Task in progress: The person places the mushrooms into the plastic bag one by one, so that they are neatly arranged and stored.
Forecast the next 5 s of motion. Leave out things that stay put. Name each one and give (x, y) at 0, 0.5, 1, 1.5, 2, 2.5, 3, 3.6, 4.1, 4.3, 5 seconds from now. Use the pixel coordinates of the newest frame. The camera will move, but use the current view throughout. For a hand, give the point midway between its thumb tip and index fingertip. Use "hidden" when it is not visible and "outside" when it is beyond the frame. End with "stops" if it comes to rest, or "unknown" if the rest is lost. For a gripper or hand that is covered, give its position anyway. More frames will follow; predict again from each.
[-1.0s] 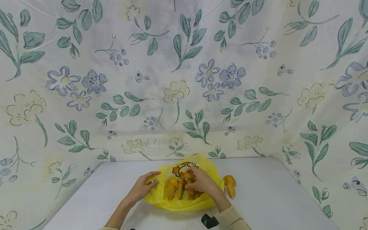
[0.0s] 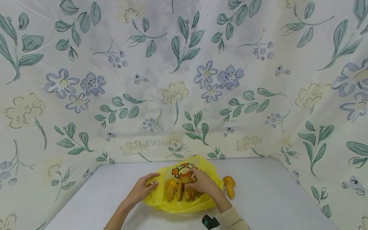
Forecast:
right hand: (176, 178) (178, 174) (185, 174) (194, 174) (198, 173) (205, 169) (208, 171) (210, 174) (212, 177) (213, 177) (214, 180)

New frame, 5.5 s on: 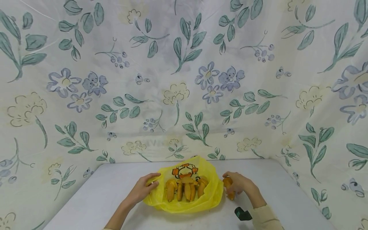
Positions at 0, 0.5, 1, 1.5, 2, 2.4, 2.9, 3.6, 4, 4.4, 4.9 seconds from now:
orange-brown mushroom: (229, 187) (229, 187) (229, 188) (229, 187) (229, 186) (229, 184) (228, 180) (225, 178) (222, 179) (216, 179) (210, 180)
right hand: (215, 184) (214, 184) (215, 184) (215, 184) (215, 182) (215, 181) (214, 178) (212, 176) (208, 176) (202, 177) (197, 178)

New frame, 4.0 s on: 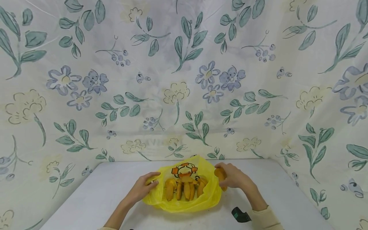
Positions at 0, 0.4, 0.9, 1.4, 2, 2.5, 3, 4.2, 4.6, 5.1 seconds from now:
orange-brown mushroom: (221, 178) (215, 179) (210, 179) (200, 179) (192, 179) (185, 179) (181, 179) (171, 183) (171, 183) (171, 186)
right hand: (208, 175) (202, 177) (197, 177) (187, 176) (179, 177) (171, 177) (167, 177) (159, 181) stops

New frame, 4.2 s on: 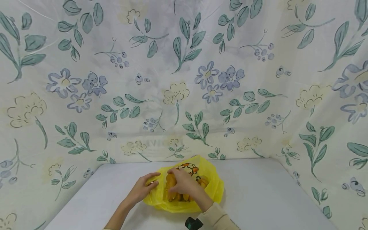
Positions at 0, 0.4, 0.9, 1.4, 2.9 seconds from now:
right hand: (159, 182) (160, 181) (161, 182) (163, 183) (175, 177)

